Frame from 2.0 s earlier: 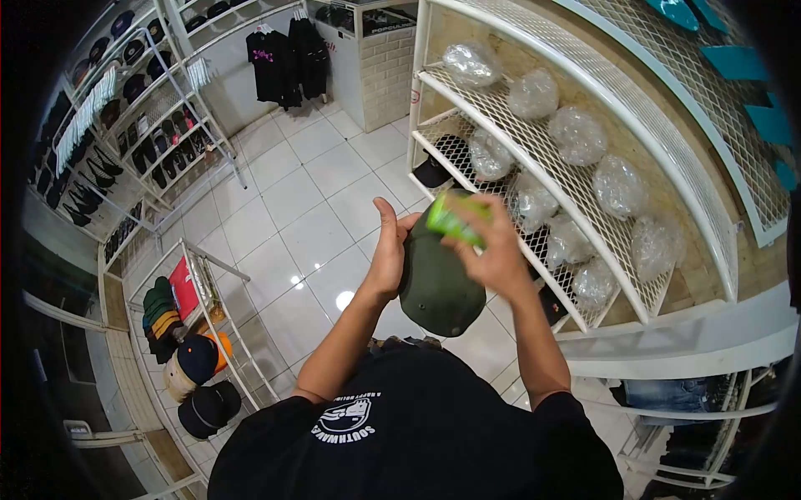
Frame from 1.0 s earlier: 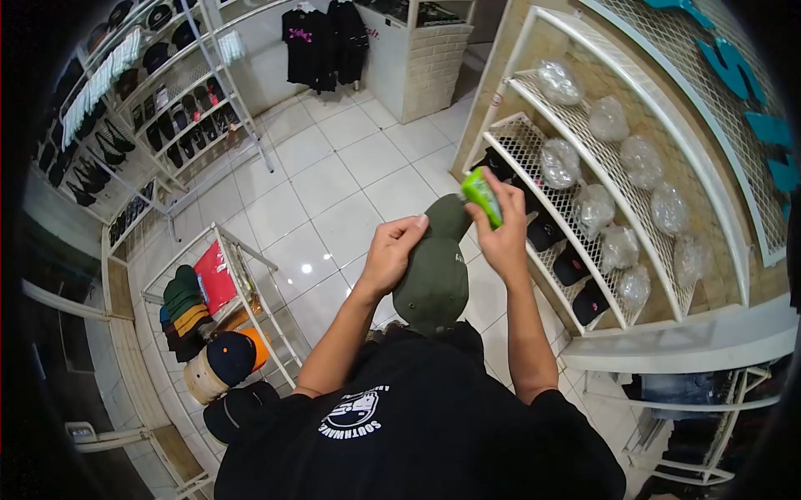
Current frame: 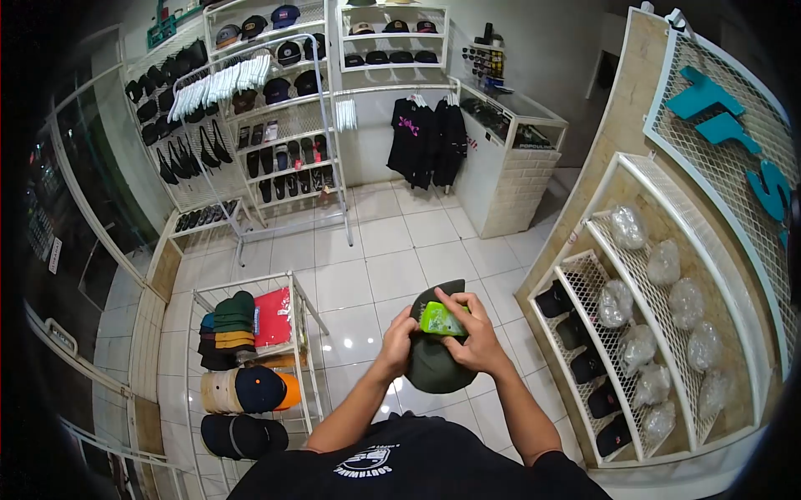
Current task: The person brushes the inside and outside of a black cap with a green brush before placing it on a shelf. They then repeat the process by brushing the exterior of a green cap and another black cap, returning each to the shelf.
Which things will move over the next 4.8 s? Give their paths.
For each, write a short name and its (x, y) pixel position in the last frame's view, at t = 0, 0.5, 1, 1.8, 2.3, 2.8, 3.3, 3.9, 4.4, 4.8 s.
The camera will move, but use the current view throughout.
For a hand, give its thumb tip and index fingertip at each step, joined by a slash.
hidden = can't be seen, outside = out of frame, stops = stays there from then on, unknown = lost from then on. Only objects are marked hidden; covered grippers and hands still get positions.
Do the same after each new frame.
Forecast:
olive green baseball cap: (439, 344) (439, 340) (450, 350) (448, 359) (442, 364) (435, 360) (430, 361) (421, 362) (405, 363) (413, 363)
lime green cleaning brush: (443, 320) (453, 304) (475, 310) (468, 315) (470, 322) (463, 324) (459, 321) (451, 338) (446, 350) (459, 334)
left hand: (415, 309)/(427, 304) (405, 293)/(422, 297) (422, 303)/(440, 305) (414, 310)/(432, 312) (408, 316)/(427, 314) (396, 314)/(416, 309) (392, 317)/(412, 311) (382, 311)/(405, 310) (368, 308)/(392, 305) (372, 306)/(398, 304)
right hand: (448, 329)/(442, 286) (450, 318)/(451, 274) (470, 319)/(483, 275) (466, 330)/(469, 289) (458, 337)/(468, 296) (457, 331)/(472, 290) (446, 336)/(458, 296) (440, 352)/(445, 311) (436, 368)/(437, 324) (448, 350)/(455, 308)

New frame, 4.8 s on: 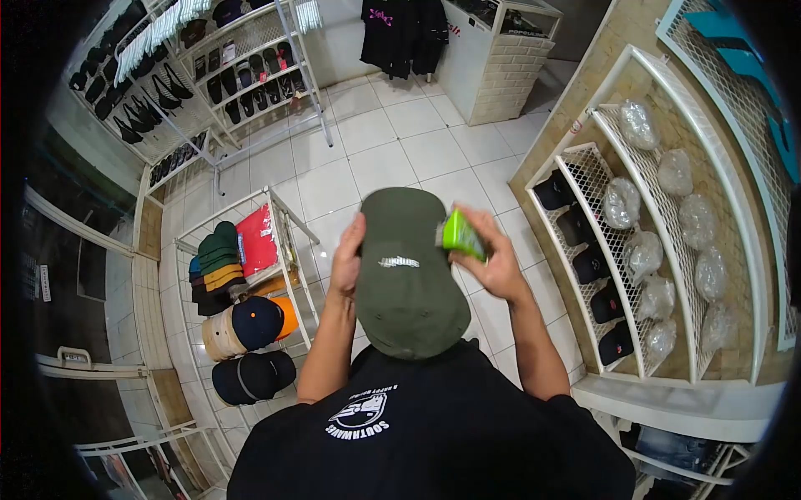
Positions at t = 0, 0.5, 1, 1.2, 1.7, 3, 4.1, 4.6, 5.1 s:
olive green baseball cap: (409, 274) (410, 271) (414, 273) (425, 278) (420, 280) (452, 279) (451, 275) (449, 277) (440, 279)
lime green cleaning brush: (462, 236) (460, 229) (453, 239) (431, 245) (454, 217) (439, 236) (463, 234) (441, 246) (452, 232)
left hand: (353, 211)/(384, 204) (349, 208)/(391, 201) (366, 214)/(393, 209) (388, 219)/(410, 216) (393, 217)/(414, 229) (426, 275)/(432, 261) (423, 279)/(429, 264) (419, 278)/(428, 263) (415, 284)/(424, 268)
right hand: (450, 256)/(454, 203) (452, 249)/(453, 196) (446, 262)/(438, 212) (434, 264)/(412, 219) (449, 236)/(442, 186) (437, 257)/(422, 209) (464, 254)/(442, 214) (459, 262)/(426, 231) (458, 249)/(435, 211)

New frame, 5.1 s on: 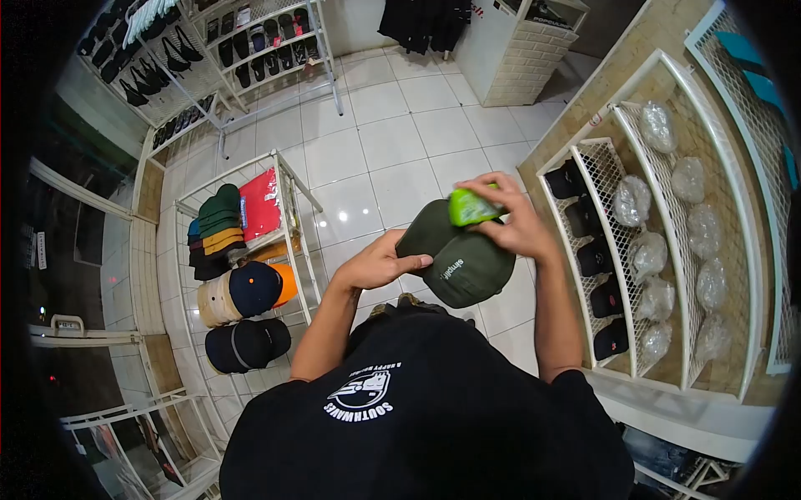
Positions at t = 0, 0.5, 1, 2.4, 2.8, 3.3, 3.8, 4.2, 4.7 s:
olive green baseball cap: (457, 254) (461, 258) (453, 217) (424, 226) (424, 218) (422, 229) (431, 217) (474, 226) (558, 257)
lime green cleaning brush: (474, 206) (453, 220) (517, 211) (508, 201) (441, 222) (445, 197) (439, 247) (493, 260) (605, 242)
left hand: (432, 257)/(441, 242) (434, 254)/(441, 241) (429, 242)/(435, 229) (396, 226)/(416, 196) (404, 220)/(431, 187) (406, 219)/(432, 195) (407, 212)/(433, 186) (453, 215)/(477, 193) (525, 247)/(548, 227)
right hand: (478, 225)/(460, 183) (462, 237)/(440, 197) (520, 216)/(510, 179) (492, 209)/(512, 172) (450, 239)/(425, 198) (448, 214)/(438, 170) (450, 257)/(426, 224) (499, 269)/(483, 243) (617, 243)/(596, 213)

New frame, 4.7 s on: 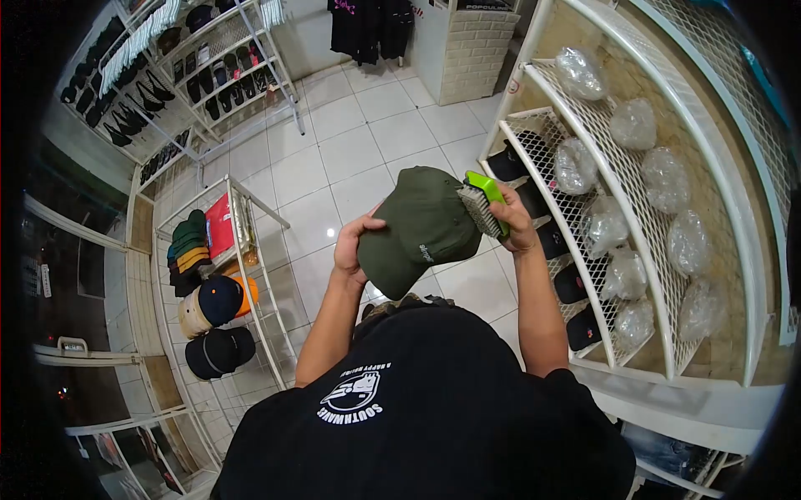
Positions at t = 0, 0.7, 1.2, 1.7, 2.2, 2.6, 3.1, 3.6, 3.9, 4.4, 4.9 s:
olive green baseball cap: (419, 229) (439, 273) (435, 273) (425, 263) (419, 257) (417, 259) (407, 236) (412, 233) (424, 249) (419, 257) (427, 263)
lime green cleaning brush: (484, 204) (440, 210) (447, 213) (429, 230) (437, 210) (424, 222) (471, 208) (463, 220) (454, 206) (432, 209) (430, 231)
left hand: (372, 222)/(406, 198) (437, 274)/(434, 262) (434, 279)/(431, 257) (426, 277)/(423, 253) (418, 266)/(411, 240) (415, 268)/(410, 243) (397, 252)/(389, 234) (408, 248)/(405, 230) (426, 266)/(425, 247) (426, 267)/(422, 247) (433, 271)/(429, 251)
right hand: (496, 202)/(471, 174) (429, 232)/(425, 183) (437, 228)/(436, 185) (423, 245)/(413, 209) (429, 224)/(431, 183) (414, 241)/(407, 205) (463, 208)/(465, 180) (452, 226)/(458, 192) (439, 218)/(446, 181) (422, 221)/(420, 185) (425, 251)/(418, 212)

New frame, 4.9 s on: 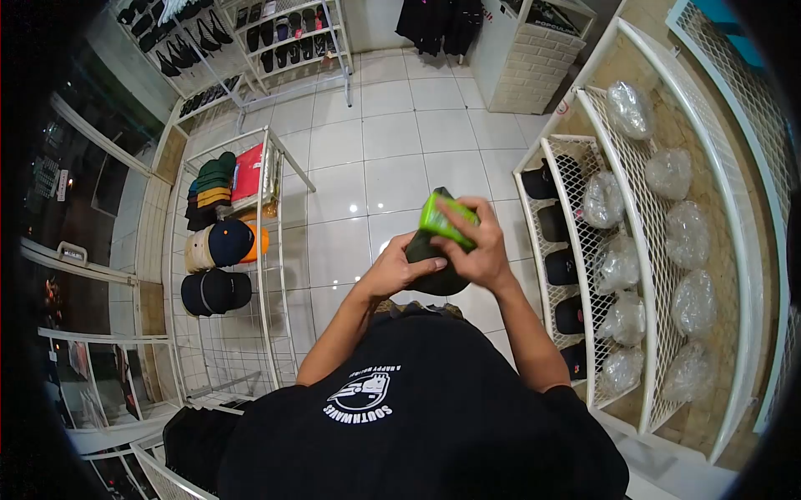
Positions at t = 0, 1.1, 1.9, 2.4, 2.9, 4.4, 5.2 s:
lime green cleaning brush: (448, 219) (457, 218) (475, 196) (468, 203) (494, 218) (458, 215) (459, 232)
left hand: (441, 259)/(443, 239) (443, 256)/(446, 237) (440, 251)/(444, 234) (439, 263)/(444, 244) (435, 254)/(437, 229) (444, 270)/(448, 249) (432, 247)/(431, 226)
right hand: (439, 237)/(441, 197) (445, 229)/(451, 193) (461, 203)/(472, 171) (458, 212)/(465, 179) (490, 215)/(493, 192) (452, 218)/(462, 182) (451, 239)/(466, 204)

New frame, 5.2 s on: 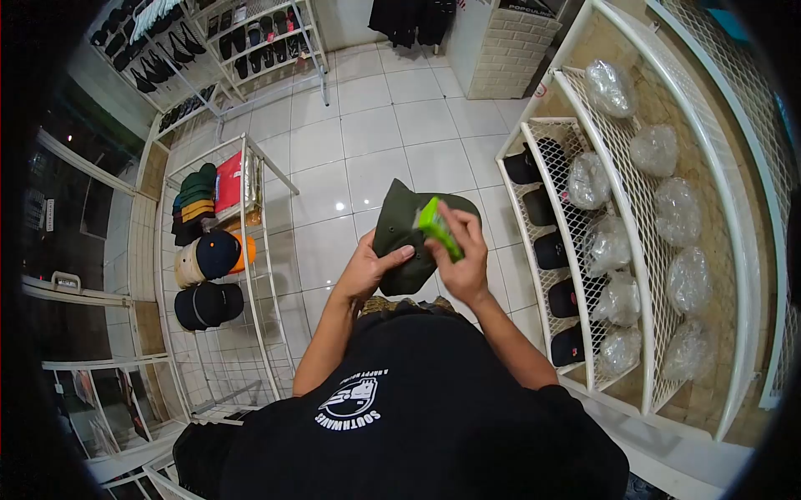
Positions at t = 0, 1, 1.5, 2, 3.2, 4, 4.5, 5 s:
olive green baseball cap: (414, 237) (411, 234) (417, 238) (440, 223) (419, 242) (405, 208) (400, 199) (386, 188)
lime green cleaning brush: (438, 227) (446, 230) (447, 213) (493, 211) (448, 225) (436, 246) (428, 221) (427, 254)
left hand: (412, 245)/(410, 223) (407, 235)/(409, 213) (416, 226)/(418, 212) (402, 224)/(413, 211) (415, 244)/(421, 242) (391, 211)/(398, 203) (387, 201)/(395, 191) (361, 195)/(378, 181)
right hand: (430, 235)/(443, 198) (434, 234)/(448, 202) (436, 218)/(454, 186) (482, 221)/(500, 187) (440, 241)/(437, 205) (430, 264)/(429, 228) (423, 235)/(433, 197) (423, 261)/(429, 228)

